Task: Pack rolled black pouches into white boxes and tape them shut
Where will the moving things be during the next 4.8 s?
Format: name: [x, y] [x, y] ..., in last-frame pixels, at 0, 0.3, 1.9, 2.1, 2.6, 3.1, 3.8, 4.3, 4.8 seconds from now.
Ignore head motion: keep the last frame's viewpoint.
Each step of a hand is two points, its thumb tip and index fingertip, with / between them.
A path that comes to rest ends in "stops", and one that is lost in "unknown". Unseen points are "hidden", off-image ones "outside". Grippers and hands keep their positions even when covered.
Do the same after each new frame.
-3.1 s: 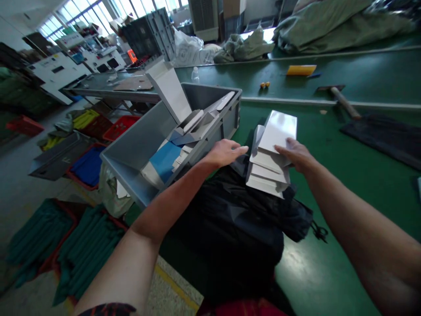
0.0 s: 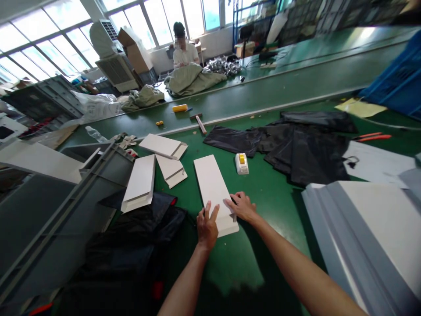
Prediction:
white cardboard box: [214, 192] [204, 192] stops
filled black drawstring pouch: hidden hidden [135, 232] [144, 235] [129, 235] [199, 299] [220, 286] [216, 276] [213, 276]
left hand: [210, 219]/[217, 205] [201, 220]/[207, 202] [175, 214]/[170, 207] [158, 221]/[153, 213] [126, 206]/[133, 204] outside [196, 280]/[191, 266] [209, 302]/[196, 263] [211, 293]/[197, 253]
right hand: [226, 201]/[229, 198] [234, 196]/[237, 196] [223, 187]/[228, 185] [188, 208]/[188, 206] [150, 234]/[149, 201] outside/[265, 278] [265, 266]/[268, 262] [261, 270]/[275, 283] [258, 272]/[273, 284]

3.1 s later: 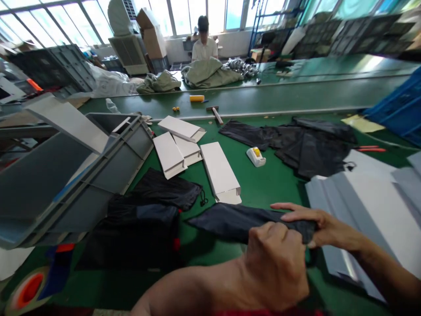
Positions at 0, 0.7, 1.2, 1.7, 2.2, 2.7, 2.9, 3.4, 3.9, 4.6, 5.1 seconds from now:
filled black drawstring pouch: [243, 223] [239, 236] [233, 232] [231, 231] [224, 237] [226, 239] [226, 242] [236, 243] [237, 247] [242, 246] [273, 247]
left hand: [306, 260]/[305, 263] [217, 233]/[212, 223] [222, 254]/[212, 224] [225, 248]/[214, 217] [238, 271]/[237, 245] [216, 258]/[218, 256] [200, 245]/[205, 256] [192, 229]/[201, 238] [194, 221]/[203, 224] [211, 233]/[213, 226] [232, 194]/[227, 192]
right hand: [310, 247]/[286, 223] [274, 229]/[275, 229] [270, 233]/[280, 243] [268, 233]/[279, 243] [236, 222]/[233, 209] [204, 223]/[209, 214] [203, 222]/[212, 216] [213, 219]/[222, 217] [217, 225]/[224, 227] [237, 241]/[229, 245] [271, 227]/[257, 218]

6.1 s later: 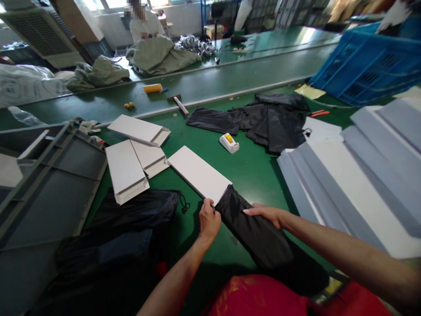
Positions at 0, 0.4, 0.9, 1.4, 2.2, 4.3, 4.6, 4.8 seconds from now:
white cardboard box: [199, 175] [202, 175] [201, 177] [198, 180] [194, 179] [259, 154] [256, 191] [242, 202]
filled black drawstring pouch: [266, 241] [269, 242] [266, 240] [265, 239] [262, 225] [308, 135] [285, 149] [255, 185]
right hand: [245, 213]/[243, 219] [249, 221]/[247, 222] [242, 209]/[243, 220] [233, 203]/[241, 204] [224, 199]/[238, 195] [280, 145]/[320, 117] [267, 171]/[285, 144] [226, 209]/[232, 190]

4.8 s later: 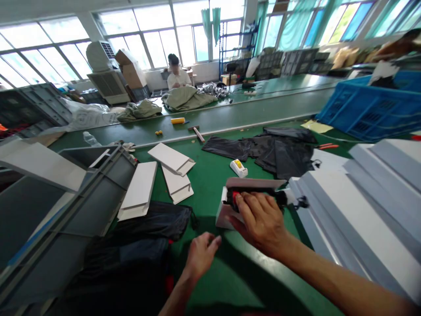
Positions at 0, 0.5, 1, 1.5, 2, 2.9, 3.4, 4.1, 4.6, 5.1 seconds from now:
white cardboard box: [240, 202] [241, 208] [242, 213] [241, 210] [239, 195] [249, 210] [228, 213] [230, 208] [231, 209] [235, 207]
filled black drawstring pouch: [253, 197] [250, 199] [247, 201] [247, 197] [245, 199] [253, 195] [231, 197] [233, 188] stops
right hand: [231, 215]/[236, 199] [270, 236]/[281, 221] [252, 208]/[253, 195] [256, 207]/[255, 194] [254, 209]/[252, 191] [256, 201]/[255, 186] [229, 191]/[237, 181] [241, 179]/[239, 175] [242, 181]/[240, 177] [241, 181]/[241, 179]

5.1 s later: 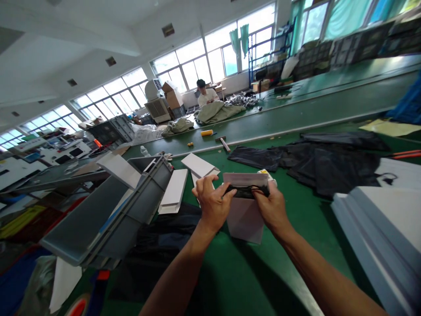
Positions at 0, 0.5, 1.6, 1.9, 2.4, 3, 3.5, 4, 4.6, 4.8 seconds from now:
white cardboard box: [246, 211] [244, 207] [244, 207] [243, 207] [243, 206] [243, 206] [242, 202] [243, 204] [242, 201] [241, 201]
left hand: [233, 189]/[230, 183] [229, 187]/[229, 181] [223, 187]/[223, 191] [224, 189]/[223, 193] [221, 187]/[222, 190] [220, 186]/[221, 191] [217, 185]/[209, 174] [219, 188]/[210, 180] [221, 186]/[220, 181] [222, 182]/[222, 182]

